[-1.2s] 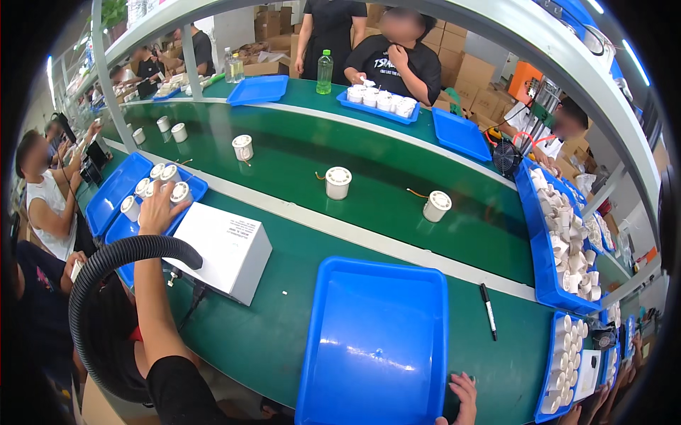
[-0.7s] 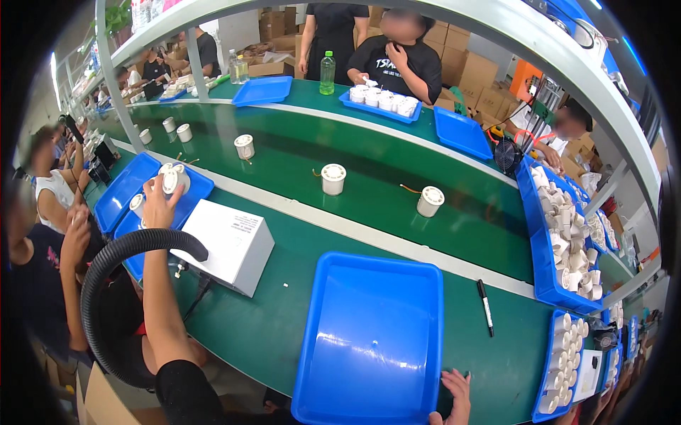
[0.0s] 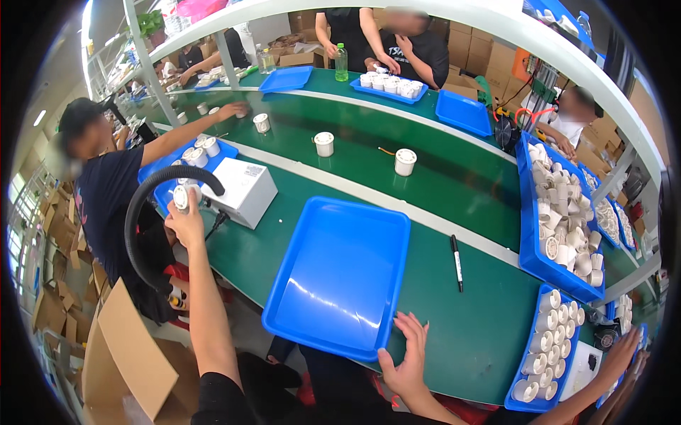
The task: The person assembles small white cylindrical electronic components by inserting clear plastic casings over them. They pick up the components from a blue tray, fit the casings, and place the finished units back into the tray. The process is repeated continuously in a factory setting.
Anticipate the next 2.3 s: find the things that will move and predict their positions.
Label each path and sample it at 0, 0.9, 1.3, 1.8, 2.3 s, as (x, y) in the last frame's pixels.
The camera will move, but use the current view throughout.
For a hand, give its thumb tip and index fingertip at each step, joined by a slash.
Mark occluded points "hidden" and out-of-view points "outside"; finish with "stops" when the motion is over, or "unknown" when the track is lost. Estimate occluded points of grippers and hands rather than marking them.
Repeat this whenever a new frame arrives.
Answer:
empty blue plastic tray: (338, 276) (351, 274) (425, 231) (458, 117) (433, 109)
pair of white cylindrical components: (184, 197) (263, 315) (287, 324) (318, 311) (318, 311)
blue tray filled with white components: (389, 87) (389, 87) (389, 87) (389, 87) (345, 166)
left hand: (192, 191)/(173, 200) (282, 317)/(250, 297) (315, 331)/(288, 306) (324, 295)/(286, 239) (320, 195)/(326, 187)
right hand: (378, 351)/(397, 322) (403, 314)/(413, 308) (493, 286)/(489, 267) (495, 142)/(484, 142) (464, 127)/(455, 130)

